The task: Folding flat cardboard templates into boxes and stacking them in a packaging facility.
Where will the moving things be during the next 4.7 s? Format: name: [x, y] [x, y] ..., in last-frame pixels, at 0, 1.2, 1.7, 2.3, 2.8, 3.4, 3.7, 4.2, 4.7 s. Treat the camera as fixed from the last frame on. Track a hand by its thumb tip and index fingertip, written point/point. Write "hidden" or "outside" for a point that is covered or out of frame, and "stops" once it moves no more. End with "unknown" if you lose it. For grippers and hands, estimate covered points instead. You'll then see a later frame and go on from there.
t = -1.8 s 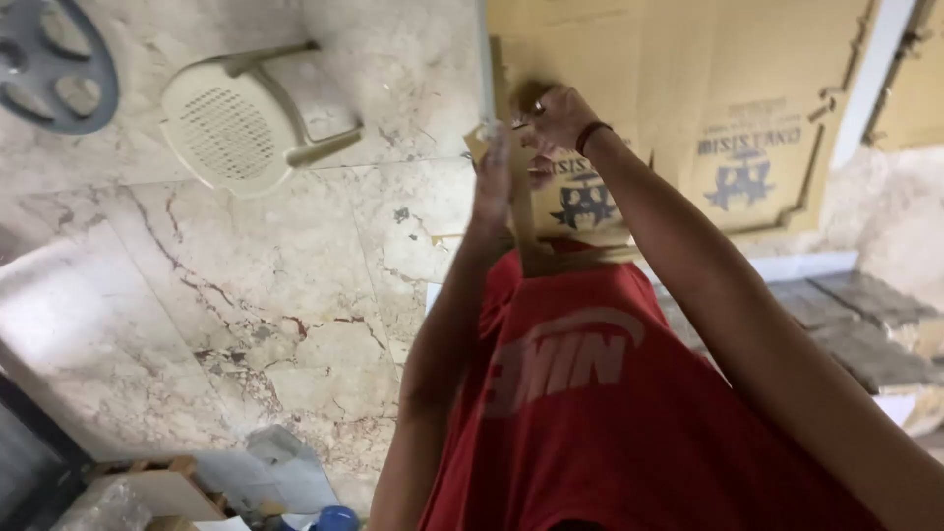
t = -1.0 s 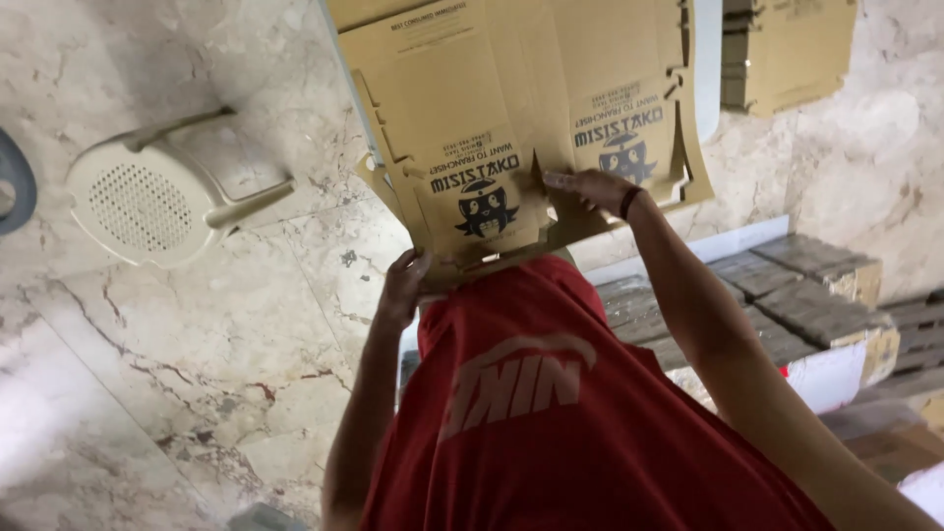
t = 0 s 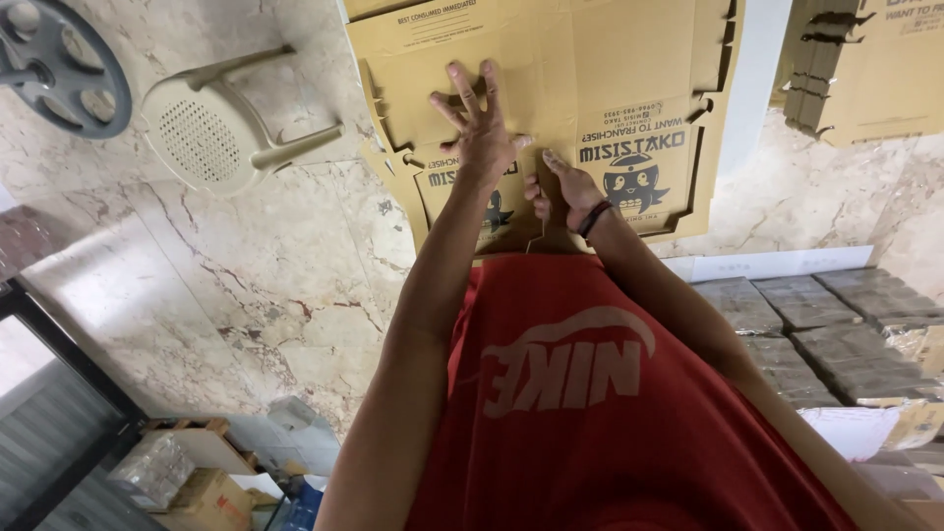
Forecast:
left hand: [517, 138]/[482, 63] [498, 130]/[486, 58] [554, 144]/[538, 151] [563, 133]/[575, 160] [560, 128]/[566, 135] [550, 127]/[561, 143] [545, 124]/[558, 146] [550, 124]/[553, 145] [589, 109]/[603, 150]
right hand: [547, 150]/[534, 178] [538, 163]/[525, 178] [566, 196]/[583, 208] [575, 137]/[597, 171] [561, 105]/[580, 147] [545, 120]/[588, 137] [566, 113]/[588, 148] [564, 141]/[581, 147] [565, 96]/[569, 95]

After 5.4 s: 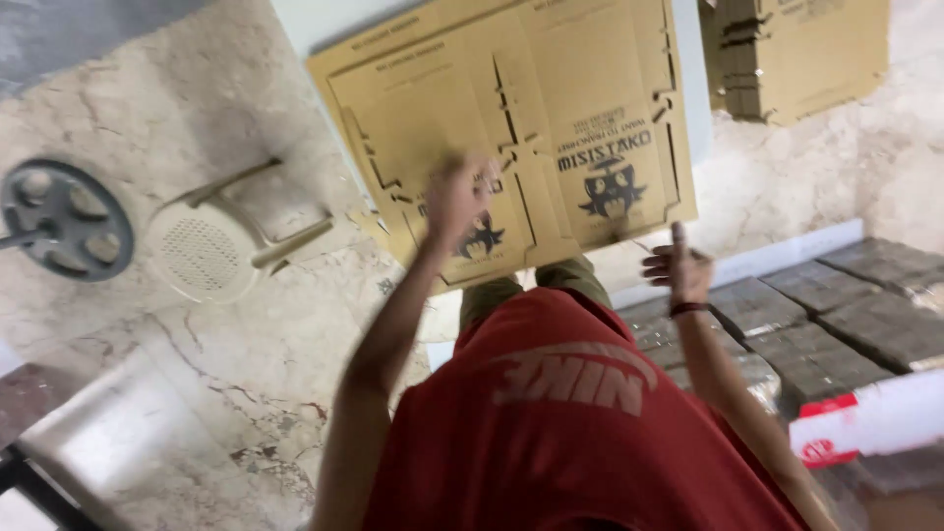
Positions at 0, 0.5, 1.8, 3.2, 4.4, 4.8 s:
printed die-cut cardboard sheets: [509, 136] [519, 162] [543, 190] [539, 157] [675, 226] [663, 230]
left hand: [495, 163]/[485, 162] [405, 133]/[388, 105] [431, 248]/[411, 222] [458, 204]/[448, 202] [544, 201]/[542, 185] [521, 212]/[496, 241]
right hand: [654, 231]/[643, 246] [538, 269]/[535, 262] [624, 317]/[620, 306] [567, 265]/[539, 267] [752, 315]/[779, 293] [822, 311]/[842, 302]

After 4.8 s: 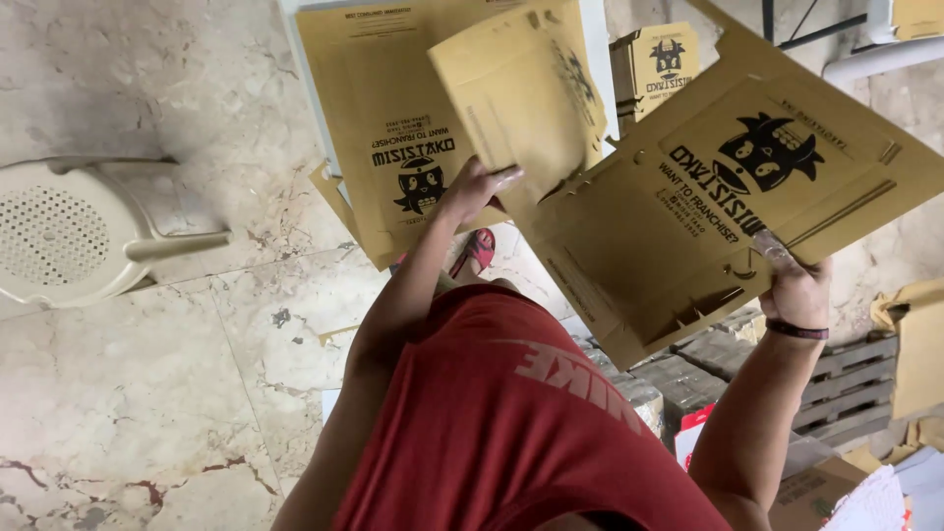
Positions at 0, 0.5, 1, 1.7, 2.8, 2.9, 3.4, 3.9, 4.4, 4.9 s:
printed die-cut cardboard sheets: [649, 177] [490, 151] [480, 138] [475, 143] [472, 127] [471, 126] [471, 127] [482, 132] [493, 133] [492, 133]
left hand: [523, 170]/[497, 195] [468, 243]/[462, 241] [378, 261]/[349, 260] [564, 191]/[550, 144] [577, 198]/[588, 141] [577, 198]/[587, 141] [571, 197]/[586, 144] [563, 184]/[589, 146] [559, 197]/[591, 151] [552, 195]/[586, 154]
right hand: [762, 236]/[774, 228] [595, 127]/[604, 127] [608, 209]/[608, 210] [610, 203]/[611, 212] [603, 199]/[603, 200] [602, 199]/[603, 201] [605, 198]/[595, 203] [603, 209]/[622, 229] [601, 203]/[595, 221] [594, 210]/[603, 229]

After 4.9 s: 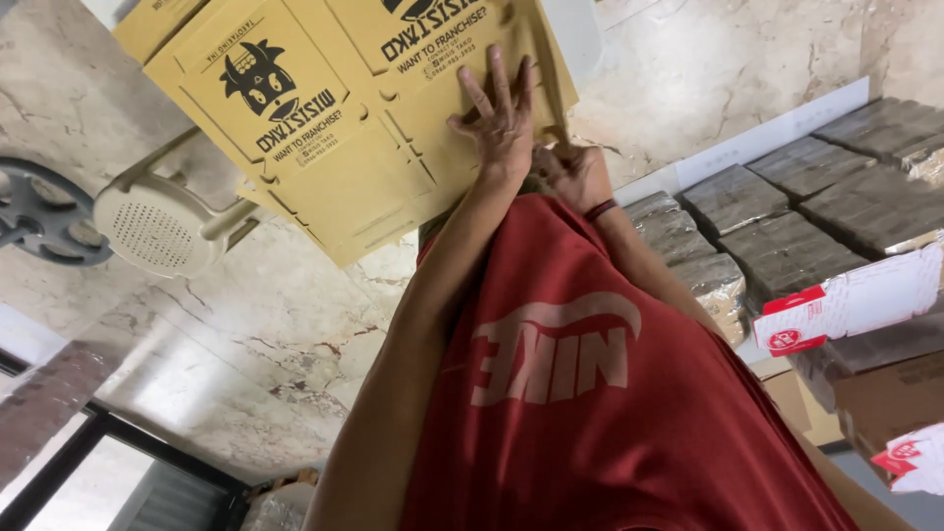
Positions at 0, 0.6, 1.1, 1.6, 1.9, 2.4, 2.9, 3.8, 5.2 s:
printed die-cut cardboard sheets: [376, 91] [393, 94] [392, 97] [397, 99] [393, 103] [394, 89] [394, 82] [383, 73] [336, 103]
printed cardboard box blanks: hidden hidden hidden hidden hidden hidden hidden [472, 39] [479, 8]
left hand: [501, 124]/[529, 57] [453, 149]/[515, 135] [452, 170]/[508, 122] [444, 156]/[506, 130] [427, 138]/[504, 130] [452, 154]/[502, 99] [457, 142]/[504, 99] outside [381, 9]/[396, 9]
right hand: [539, 151]/[553, 176] [484, 172]/[486, 195] [460, 205]/[456, 203] [448, 196]/[446, 213] [440, 193]/[442, 218] [456, 181]/[454, 204] [455, 188]/[456, 219] [515, 135]/[510, 116] [554, 89]/[559, 92]

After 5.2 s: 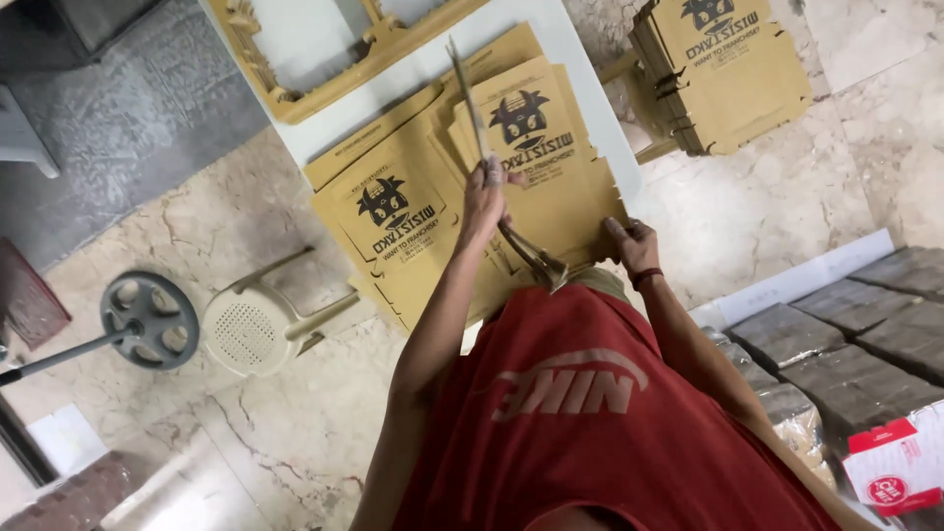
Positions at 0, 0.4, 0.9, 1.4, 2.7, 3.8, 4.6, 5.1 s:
printed cardboard box blanks: [546, 170] [738, 119] [806, 144] [773, 45] [725, 36] [677, 159] [677, 159] hidden
left hand: [496, 159]/[500, 162] [583, 141]/[537, 130] [699, 69]/[656, 44] outside [655, 2]/outside [419, 351]/[405, 344] [485, 281]/[440, 248] [499, 275]/[513, 266]
right hand: [605, 219]/[608, 222] [794, 197]/[798, 232] outside [844, 88]/[849, 90] [819, 74]/[817, 91] [507, 282]/[503, 284] [511, 289]/[502, 288] [499, 287]/[509, 291]

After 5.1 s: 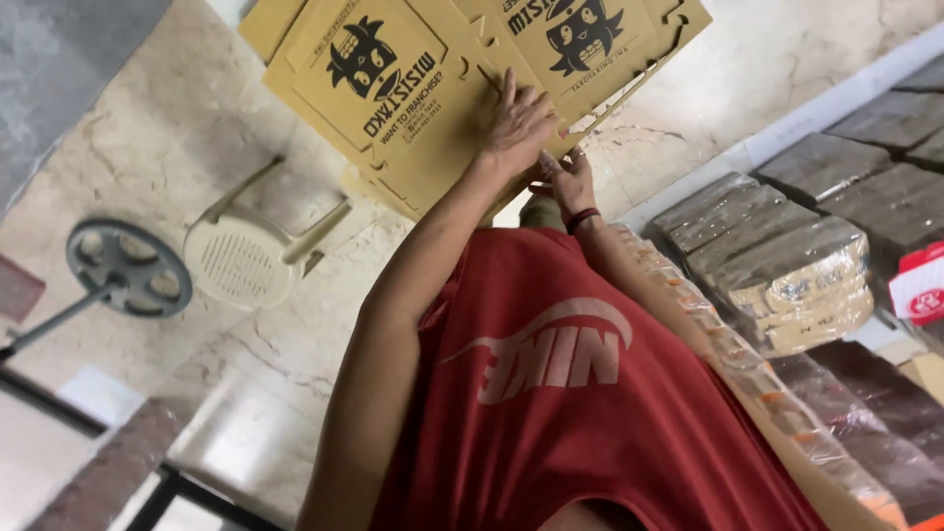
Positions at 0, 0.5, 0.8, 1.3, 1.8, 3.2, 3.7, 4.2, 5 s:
printed die-cut cardboard sheets: [428, 103] [414, 99] [414, 92] [413, 100] [425, 116] [392, 134] [390, 151] [394, 133] [408, 137]
left hand: [534, 136]/[550, 121] [531, 131]/[531, 131] [531, 122]/[531, 131] [521, 127]/[542, 127] [517, 166]/[463, 99] [424, 197]/[488, 172] [419, 197]/[484, 185] [428, 213]/[473, 179] [422, 209]/[484, 183]
right hand: [542, 150]/[553, 153] [527, 147]/[543, 146] [532, 142]/[545, 149] [535, 149]/[545, 155] [524, 156]/[521, 168] [464, 209]/[469, 226] [458, 225]/[459, 234] [430, 245]/[434, 265] [450, 234]/[436, 245]

